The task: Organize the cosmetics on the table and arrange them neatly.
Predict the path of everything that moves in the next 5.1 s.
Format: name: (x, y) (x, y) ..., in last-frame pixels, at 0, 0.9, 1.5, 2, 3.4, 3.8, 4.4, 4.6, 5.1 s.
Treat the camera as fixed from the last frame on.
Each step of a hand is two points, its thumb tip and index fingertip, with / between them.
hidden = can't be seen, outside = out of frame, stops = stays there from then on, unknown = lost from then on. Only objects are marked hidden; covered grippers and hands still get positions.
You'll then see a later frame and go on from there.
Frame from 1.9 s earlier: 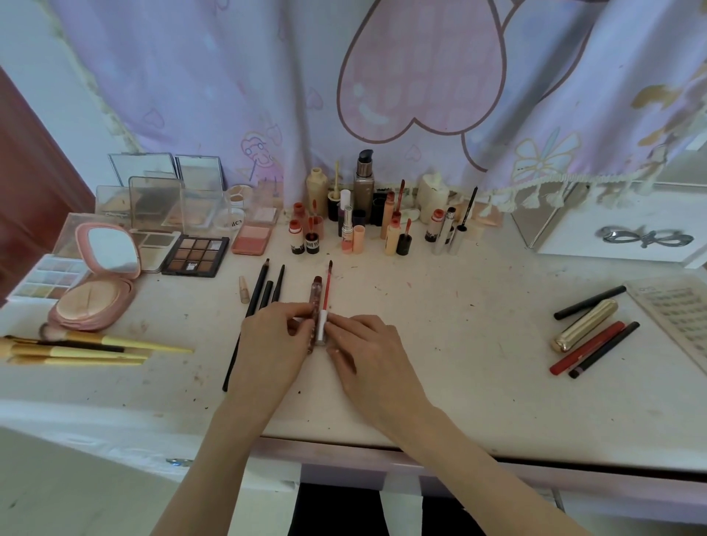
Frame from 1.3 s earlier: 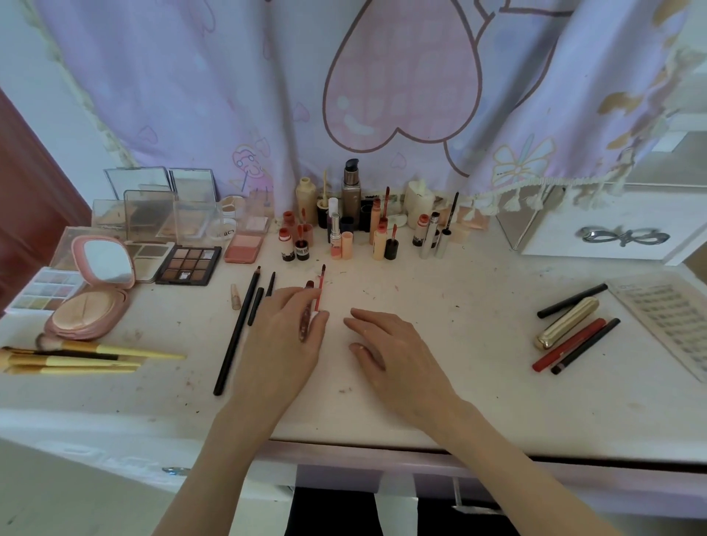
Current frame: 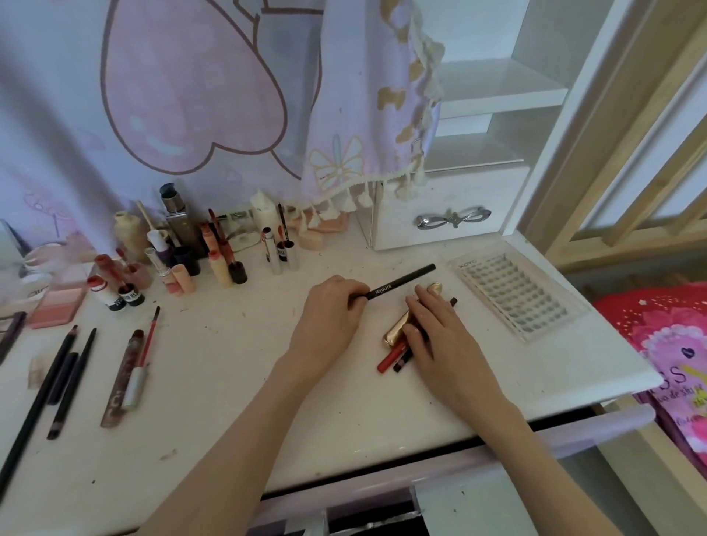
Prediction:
black eyeliner pen with white lettering: (398, 282) (329, 317) (274, 330) (239, 352) (80, 355) (81, 368) (74, 379) stops
short black eyeliner cap: hidden hidden hidden (204, 345) (68, 373) (49, 394) (45, 393) (47, 392) (60, 389)
left hand: (361, 290)/(369, 281) (315, 328)/(321, 328) (246, 319)/(244, 279) (225, 342)/(222, 340) (72, 377)/(61, 376) (60, 375)/(61, 376) (57, 388)/(59, 363) (58, 388)/(62, 370) (62, 392)/(70, 370)
right hand: (405, 320)/(403, 286) (356, 284)/(335, 307) (275, 328)/(264, 333) (233, 353)/(257, 358) (86, 331)/(105, 337) (80, 345)/(103, 344) (93, 346)/(95, 346) (94, 361)/(89, 360) (104, 392)/(77, 373)

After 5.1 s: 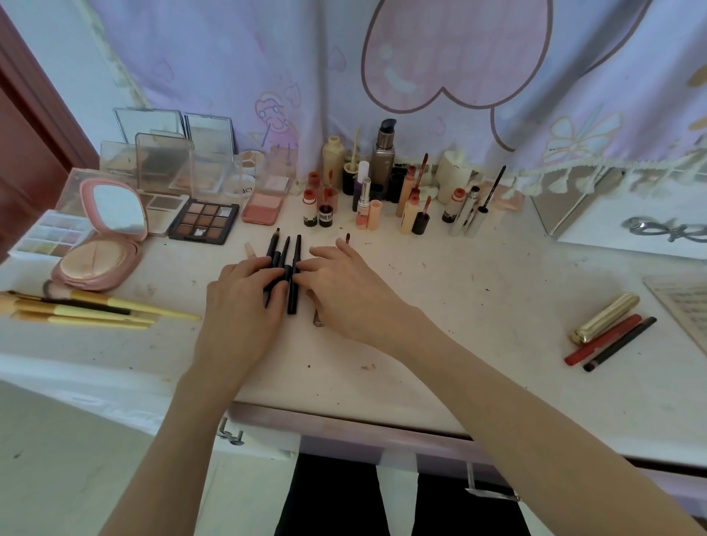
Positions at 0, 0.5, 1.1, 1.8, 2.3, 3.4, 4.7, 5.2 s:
gold mascara tube: (604, 318) (604, 318) (604, 318) (592, 305) (633, 280) (573, 287) (539, 298) (523, 299)
mascara wand with gold handle: hidden hidden hidden hidden hidden (522, 290) (493, 281) (493, 260)
left hand: (278, 283)/(280, 267) (359, 282)/(353, 244) (591, 334)/(588, 315) (552, 302)/(561, 288) (593, 289)/(610, 263) (547, 302)/(533, 278) (496, 251)/(475, 280) (497, 256)/(492, 247)
right hand: (310, 295)/(286, 271) (401, 278)/(388, 242) (624, 341)/(640, 295) (614, 346)/(632, 302) (666, 264)/(623, 273) (593, 281)/(571, 282) (539, 312)/(539, 297) (539, 315)/(530, 308)

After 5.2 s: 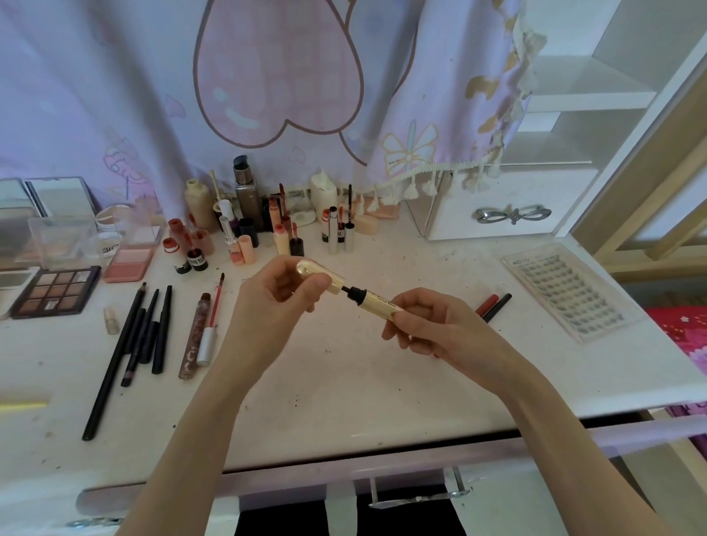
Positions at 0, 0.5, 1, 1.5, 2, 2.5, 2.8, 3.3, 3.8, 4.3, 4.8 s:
gold mascara tube: (379, 306) (372, 294) (346, 314) (337, 303) (337, 302) (336, 308) (292, 298) (260, 317) (257, 321) stops
mascara wand with gold handle: (328, 280) (335, 219) (362, 244) (393, 244) (403, 242) (413, 241) (417, 239) (301, 307) (288, 323) (275, 321) (273, 320)
left hand: (329, 276)/(327, 267) (353, 292)/(349, 264) (358, 306)/(357, 299) (350, 304)/(352, 296) (348, 305)/(353, 294) (344, 312)/(351, 301) (302, 284)/(303, 275) (267, 296)/(248, 296) (263, 296)/(246, 296) (248, 307)/(252, 306) (248, 304)/(248, 289)
right hand: (390, 319)/(383, 314) (380, 305)/(360, 294) (394, 254)/(375, 261) (379, 214)/(386, 249) (395, 208)/(392, 241) (416, 201)/(415, 240) (422, 213)/(416, 238) (289, 307)/(300, 288) (283, 330)/(282, 322) (264, 344)/(266, 336) (278, 345)/(270, 328)

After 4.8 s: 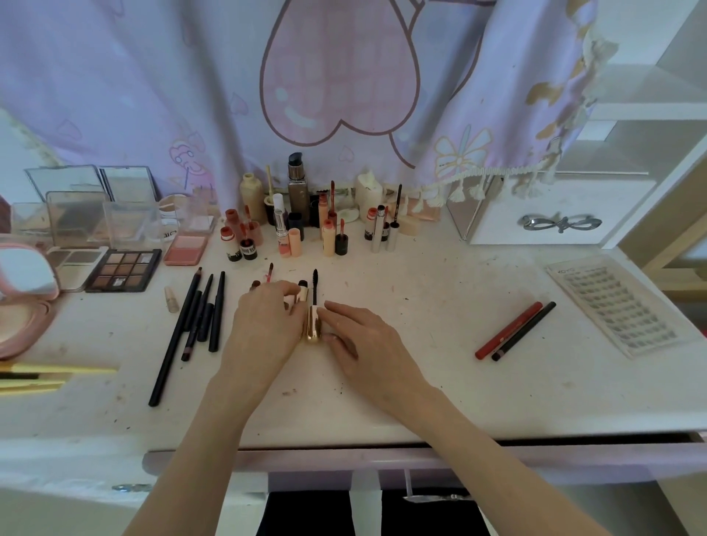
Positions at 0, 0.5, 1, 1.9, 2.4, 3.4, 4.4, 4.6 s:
mascara wand with gold handle: (314, 312) (337, 299) stops
red eyeliner pen: (508, 330) (508, 330) (547, 324) (494, 302) (461, 309) (500, 311) (373, 316) (367, 316)
short red eyeliner cap: hidden hidden hidden (427, 288) (406, 304) (400, 292) (353, 304) (352, 304)
left hand: (298, 293)/(298, 280) (469, 331)/(466, 300) (473, 327)/(475, 320) (435, 295)/(457, 266) (410, 307)/(428, 302) (402, 290)/(405, 285) (343, 313)/(341, 315) (347, 315)/(345, 317)
right hand: (326, 334)/(317, 318) (521, 330)/(517, 303) (524, 335)/(530, 303) (440, 309)/(431, 315) (422, 309)/(413, 318) (459, 288)/(448, 302) (367, 296)/(372, 283) (370, 318)/(359, 311)

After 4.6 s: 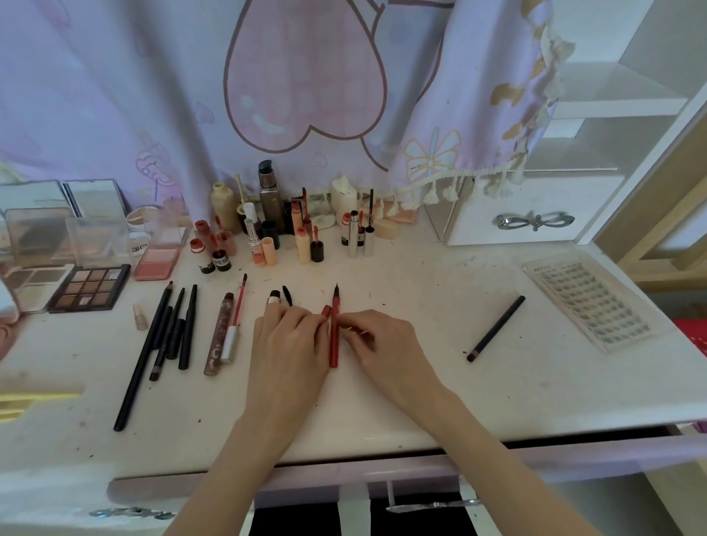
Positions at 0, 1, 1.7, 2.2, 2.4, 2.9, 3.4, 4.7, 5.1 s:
red eyeliner pen: (335, 327) (323, 317) stops
short red eyeliner cap: (326, 313) hidden (309, 318) stops
slim black pencil with silver band: (496, 328) (496, 328) (510, 328) (471, 321) (470, 323) (465, 334) (419, 343) hidden (376, 320)
slim black pencil cap: hidden hidden hidden (421, 308) (419, 310) (408, 317) (358, 312) hidden (359, 310)
left hand: (321, 324)/(320, 327) (345, 329)/(345, 314) (503, 371)/(486, 357) (428, 308)/(432, 300) (430, 311)/(429, 309) (399, 310)/(406, 303) (356, 324)/(348, 331) (419, 320)/(410, 296) (523, 311)/(541, 278)
right hand: (345, 327)/(335, 319) (386, 319)/(376, 307) (495, 312)/(504, 319) (453, 320)/(457, 321) (437, 319)/(433, 321) (433, 340)/(436, 328) (403, 317)/(397, 319) (473, 310)/(470, 290) (568, 323)/(597, 280)

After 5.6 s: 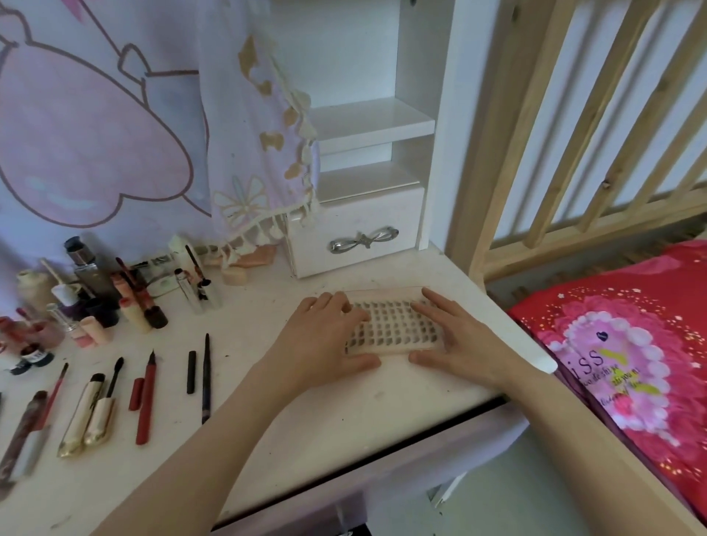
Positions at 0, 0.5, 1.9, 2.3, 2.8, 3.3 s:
clear false eyelash case: (390, 324) (397, 322) (364, 327) (365, 324) (352, 323) (390, 313)
left hand: (380, 352)/(372, 305) (392, 354)/(398, 300) (380, 357)/(365, 301) (374, 344)/(367, 292) (337, 242)/(333, 235) (349, 253)/(338, 213)
right hand: (406, 354)/(406, 295) (402, 350)/(402, 293) (387, 349)/(381, 299) (384, 350)/(399, 278) (386, 346)/(389, 298) (419, 335)/(424, 290)

